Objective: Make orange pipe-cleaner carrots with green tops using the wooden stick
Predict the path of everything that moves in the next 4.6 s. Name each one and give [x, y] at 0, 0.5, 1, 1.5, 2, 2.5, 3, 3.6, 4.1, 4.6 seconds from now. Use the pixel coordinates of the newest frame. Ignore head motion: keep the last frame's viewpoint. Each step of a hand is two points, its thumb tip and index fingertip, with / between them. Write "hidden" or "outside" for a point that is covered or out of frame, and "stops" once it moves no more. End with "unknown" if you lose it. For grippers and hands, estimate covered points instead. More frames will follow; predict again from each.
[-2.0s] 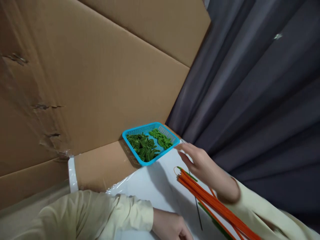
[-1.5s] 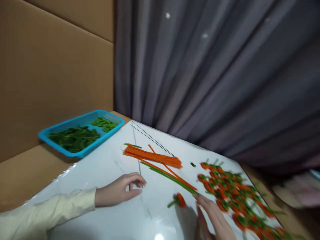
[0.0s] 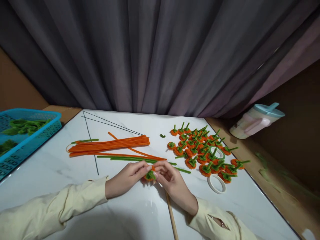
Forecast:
orange pipe-cleaner carrot with green top: [150, 175] [148, 175] [151, 169] [152, 168] [154, 168] [152, 174] [153, 175] [156, 173] stops
left hand: [152, 167]/[150, 177] [150, 163]/[147, 178] [149, 163]/[149, 166] [149, 163]/[149, 167] [146, 171]/[151, 167] [149, 176]/[149, 168] [147, 175]/[151, 174] [148, 172]/[149, 170] [154, 173]/[153, 171] [154, 176]/[152, 178]
right hand: [154, 172]/[153, 168] [151, 178]/[148, 170] [157, 164]/[152, 172] [155, 170]/[152, 163] [158, 169]/[155, 159] [156, 175]/[151, 165] [153, 177]/[151, 168] [154, 181]/[158, 168] stops

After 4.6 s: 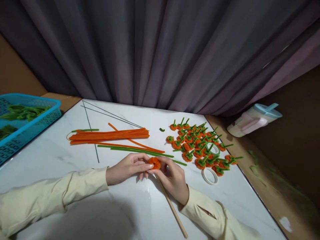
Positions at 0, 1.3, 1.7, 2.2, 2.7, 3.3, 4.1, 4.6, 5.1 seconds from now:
orange pipe-cleaner carrot with green top: [154, 164] [153, 166] [153, 168] [153, 167] [148, 177] [146, 178] [147, 173] [149, 169] hidden
left hand: [153, 166]/[151, 168] [150, 166]/[152, 162] [151, 165]/[152, 163] [150, 165]/[155, 163] [152, 173]/[149, 174] [149, 175]/[147, 176] [149, 182]/[152, 180] [152, 176]/[150, 177] [174, 135]/[169, 132]
right hand: [151, 170]/[157, 160] [154, 172]/[152, 168] [157, 172]/[150, 171] [156, 174]/[152, 167] [154, 177]/[146, 169] [152, 179]/[145, 173] [153, 178]/[147, 173] [157, 176]/[152, 166] outside

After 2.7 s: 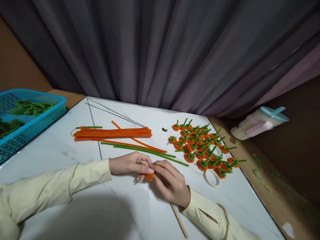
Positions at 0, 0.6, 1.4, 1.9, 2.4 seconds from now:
orange pipe-cleaner carrot with green top: [150, 175] [149, 177] [149, 172] [151, 168] hidden
left hand: [154, 171]/[152, 173] [152, 174]/[149, 175] [151, 181]/[154, 179] [154, 175]/[153, 176] [176, 135]/[171, 132]
right hand: [156, 176]/[149, 168] [155, 178]/[148, 172] [156, 177]/[150, 172] [159, 175]/[155, 165] outside

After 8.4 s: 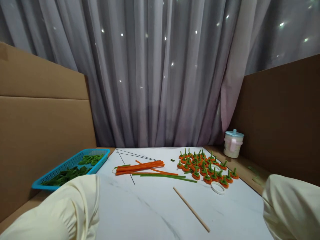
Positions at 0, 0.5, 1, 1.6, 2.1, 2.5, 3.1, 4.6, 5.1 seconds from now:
orange pipe cleaner: hidden hidden hidden hidden hidden hidden [142, 160] [138, 161] [152, 183]
orange pipe cleaner: hidden hidden hidden hidden hidden hidden hidden [139, 166] [164, 185]
pair of long green pipe cleaners: [165, 175] [165, 175] [165, 175] [165, 175] [161, 179] [154, 178] stops

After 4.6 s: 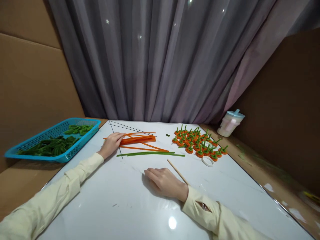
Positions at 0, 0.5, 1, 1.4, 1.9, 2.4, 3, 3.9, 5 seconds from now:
orange pipe cleaner: [134, 133] [149, 157] [138, 162] [130, 164] [121, 165] [128, 157] [153, 163] [97, 178] [104, 176]
orange pipe cleaner: [135, 139] [161, 159] [140, 164] [139, 166] [146, 184] [186, 183] [187, 190] [187, 198] [184, 196]
left hand: [124, 136]/[126, 135] [136, 160]/[133, 167] [131, 167]/[122, 173] [134, 166]/[136, 160] [151, 157]/[153, 159] [156, 157]/[155, 158] [155, 157]/[153, 166] [157, 164]/[154, 171] [155, 165]/[153, 171]
right hand: [150, 179]/[146, 176] [155, 157]/[150, 156] [155, 160]/[152, 166] [154, 159]/[148, 163] [158, 152]/[155, 157] [162, 155]/[159, 159] [160, 164]/[162, 172] [160, 164]/[159, 168] [159, 164]/[158, 168]

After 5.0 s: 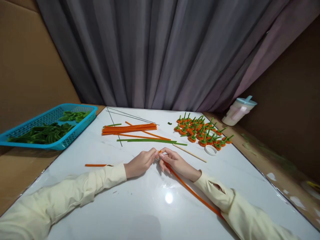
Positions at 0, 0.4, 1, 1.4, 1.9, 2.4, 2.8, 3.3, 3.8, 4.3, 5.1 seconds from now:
orange pipe cleaner: [102, 165] [103, 165] [103, 165] [104, 164] [110, 164] [119, 162] [121, 161] [122, 161] stops
orange pipe cleaner: [187, 187] [188, 189] [188, 189] [188, 190] [189, 189] [189, 188] [189, 189] [190, 191] [213, 212] [213, 212] [207, 205]
right hand: [161, 154]/[160, 158] [161, 153]/[161, 158] [161, 154]/[160, 158] [161, 156]/[162, 148] [162, 155]/[164, 149] [161, 156]/[160, 154] [160, 155]/[160, 164] [161, 158]/[162, 164] [162, 160]/[159, 157] stops

